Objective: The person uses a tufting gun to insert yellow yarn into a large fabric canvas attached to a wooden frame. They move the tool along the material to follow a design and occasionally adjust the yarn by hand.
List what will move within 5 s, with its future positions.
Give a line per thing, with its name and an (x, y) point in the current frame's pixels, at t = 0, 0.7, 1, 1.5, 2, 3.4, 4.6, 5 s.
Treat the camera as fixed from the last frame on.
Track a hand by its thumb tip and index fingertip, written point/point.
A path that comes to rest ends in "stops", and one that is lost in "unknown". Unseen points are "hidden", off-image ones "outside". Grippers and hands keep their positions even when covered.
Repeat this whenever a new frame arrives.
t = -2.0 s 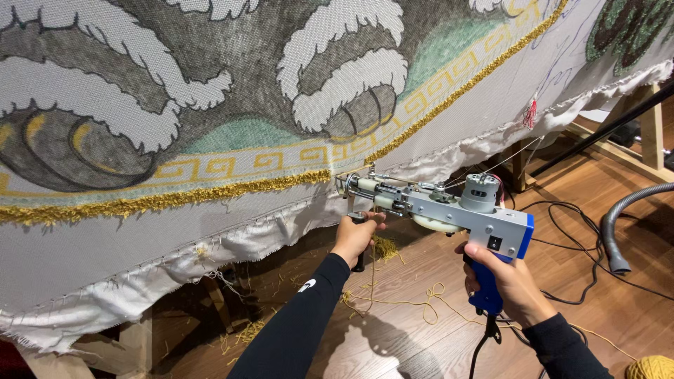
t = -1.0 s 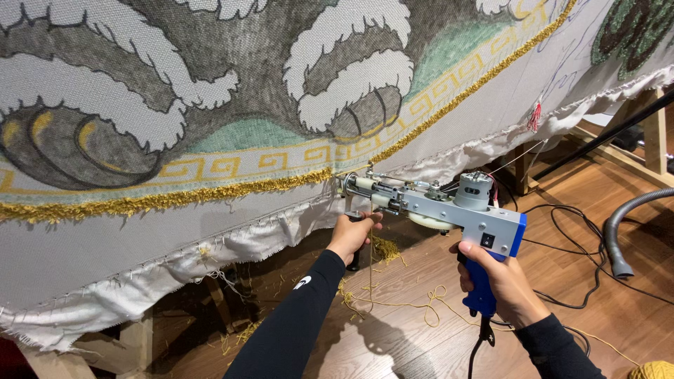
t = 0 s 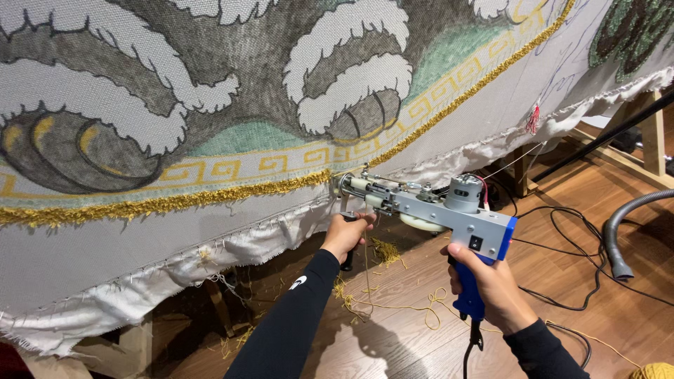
blue and silver tufting gun: (439, 216) (429, 220) (431, 217) (452, 220) (478, 220) (451, 215) (431, 218) (432, 214)
left hand: (369, 218)/(368, 222) (356, 217)/(351, 222) (358, 212)/(353, 220) (387, 220)/(376, 202) (404, 220)/(400, 226) (388, 224)/(381, 231) (367, 210)/(365, 215) (364, 205)/(362, 210)
right hand: (453, 247)/(446, 255) (435, 254)/(433, 265) (437, 250)/(434, 262) (469, 259)/(459, 262) (503, 260)/(494, 268) (472, 250)/(456, 261) (440, 252)/(443, 253) (439, 248)/(440, 255)

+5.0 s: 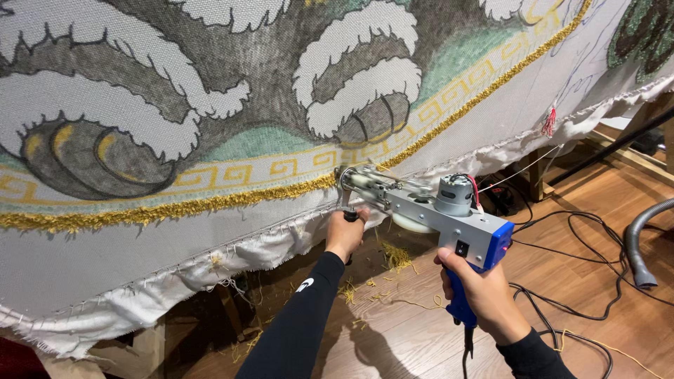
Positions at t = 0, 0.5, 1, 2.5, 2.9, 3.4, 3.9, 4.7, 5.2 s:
blue and silver tufting gun: (436, 219) (449, 217) (475, 218) (467, 219) (462, 217) (444, 216) (433, 219) (457, 214) (472, 217)
left hand: (368, 209)/(367, 215) (387, 214)/(381, 211) (405, 218)/(395, 209) (396, 232)/(399, 237) (396, 228)/(394, 233) (385, 221)/(382, 224) (371, 214)/(368, 217) (390, 217)/(373, 199) (403, 219)/(405, 219)
right hand: (442, 253)/(443, 260) (467, 255)/(457, 257) (501, 260)/(482, 268) (492, 253)/(472, 268) (487, 251)/(470, 262) (462, 251)/(451, 261) (445, 256)/(441, 264) (480, 255)/(472, 257) (503, 258)/(490, 264)

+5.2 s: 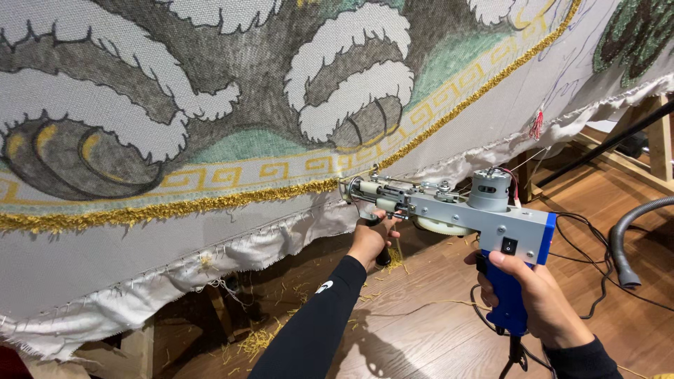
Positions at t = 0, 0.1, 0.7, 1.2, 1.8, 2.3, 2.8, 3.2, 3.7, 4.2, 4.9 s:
blue and silver tufting gun: (463, 216) (467, 215) (462, 214) (458, 212) (432, 215) (430, 214) (439, 213) (469, 213) (480, 210) (517, 167) (425, 172)
yellow yarn strand: (421, 307) (421, 307) (421, 307) (421, 307) (421, 307) (421, 307) (421, 307) (421, 307) (421, 307) (446, 246) (411, 247)
left hand: (396, 218)/(398, 218) (396, 216)/(397, 216) (395, 226)/(397, 230) (391, 222)/(390, 230) (372, 217)/(366, 223) (369, 213)/(366, 225) (376, 211)/(374, 215) (408, 214)/(405, 218) (421, 223)/(421, 225) (416, 197)/(427, 195) (341, 188)/(347, 182)
right hand: (493, 256)/(481, 262) (502, 254)/(484, 262) (492, 250)/(476, 262) (484, 248)/(471, 261) (446, 251)/(440, 259) (440, 248)/(437, 259) (455, 250)/(444, 256) (501, 254)/(484, 261) (522, 250)/(510, 256) (449, 279)/(442, 265) (599, 210)/(580, 216)

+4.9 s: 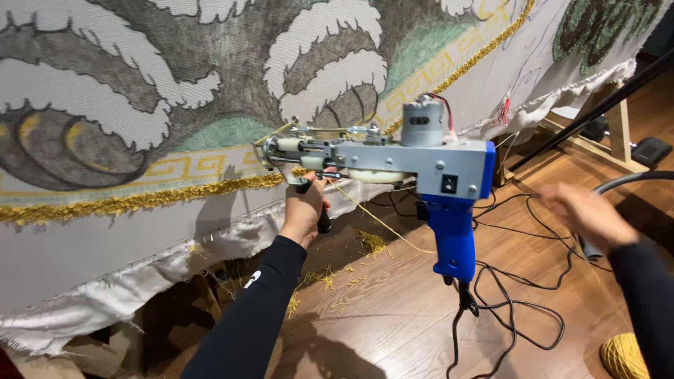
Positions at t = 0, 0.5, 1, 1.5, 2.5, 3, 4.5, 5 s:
blue and silver tufting gun: (400, 160) (389, 203) (403, 194) (430, 179) (439, 205) (432, 203) (404, 213) (443, 210)
yellow yarn strand: (390, 228) (477, 36) (350, 235) (378, 259) stops
left hand: (324, 178)/(330, 173) (302, 187)/(301, 188) (316, 188)/(323, 190) (351, 200)/(355, 200) (378, 213)/(374, 220) (373, 211)/(369, 218) (339, 205)/(328, 218) (379, 209)/(377, 203)
right hand: (555, 189)/(541, 196) (459, 27)/(458, 48) (461, 225)/(455, 205) (455, 210)/(446, 218) (456, 235)/(455, 238) (450, 231)/(448, 236) (404, 240)/(401, 248) (459, 243)/(447, 248)

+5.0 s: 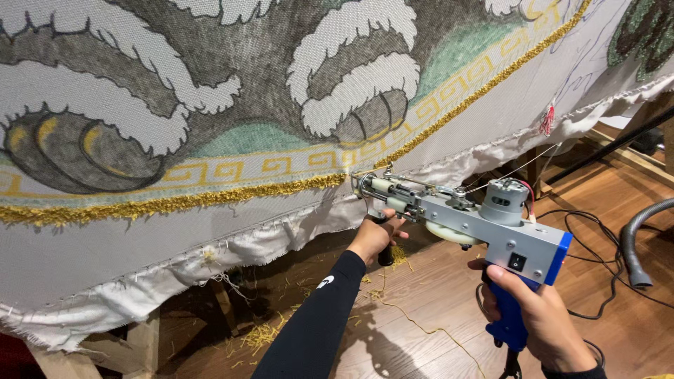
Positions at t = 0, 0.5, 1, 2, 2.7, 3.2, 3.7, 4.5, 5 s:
blue and silver tufting gun: (474, 226) (481, 228) (466, 225) (437, 224) (440, 221) (477, 220) (478, 221) (467, 219) (438, 223)
left hand: (400, 218)/(399, 211) (402, 220)/(403, 221) (391, 228)/(396, 231) (372, 219)/(373, 230) (375, 209)/(372, 213) (402, 215)/(404, 214) (403, 224)/(406, 227) (397, 222)/(396, 229) (377, 221)/(375, 224)
right hand: (493, 270)/(477, 272) (501, 272)/(481, 273) (484, 265)/(464, 268) (446, 260)/(443, 265) (447, 258)/(439, 262) (502, 262)/(485, 268) (503, 260)/(481, 268) (488, 255)/(467, 264) (443, 260)/(447, 265)

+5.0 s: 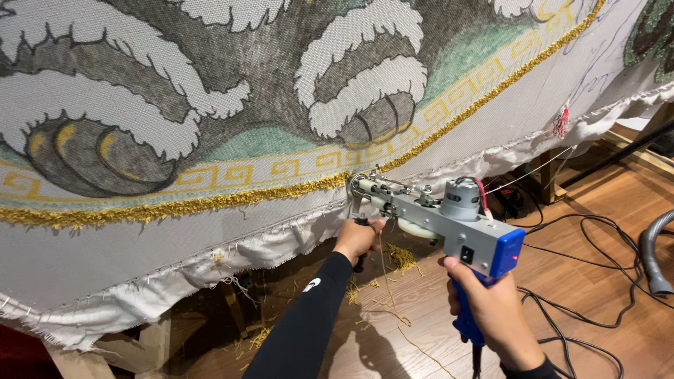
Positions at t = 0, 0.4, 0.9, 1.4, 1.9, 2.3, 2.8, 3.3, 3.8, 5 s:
blue and silver tufting gun: (443, 225) (442, 225) (450, 224) (493, 222) (501, 223) (478, 227) (477, 226) (468, 224) (454, 225) (485, 226)
left hand: (382, 223)/(381, 226) (368, 219)/(365, 232) (381, 213)/(382, 216) (410, 220)/(394, 212) (415, 217)/(415, 215) (401, 229)/(406, 231) (402, 231)/(406, 233) (401, 224)/(399, 233) (388, 219)/(385, 224) (410, 223)/(410, 219)
right hand: (448, 262)/(452, 267) (447, 260)/(437, 273) (456, 261)/(443, 269) (517, 266)/(492, 269) (529, 268)/(498, 269) (504, 266)/(479, 275) (503, 265)/(476, 274) (490, 262)/(468, 270) (467, 264)/(454, 266) (512, 269)/(484, 271)

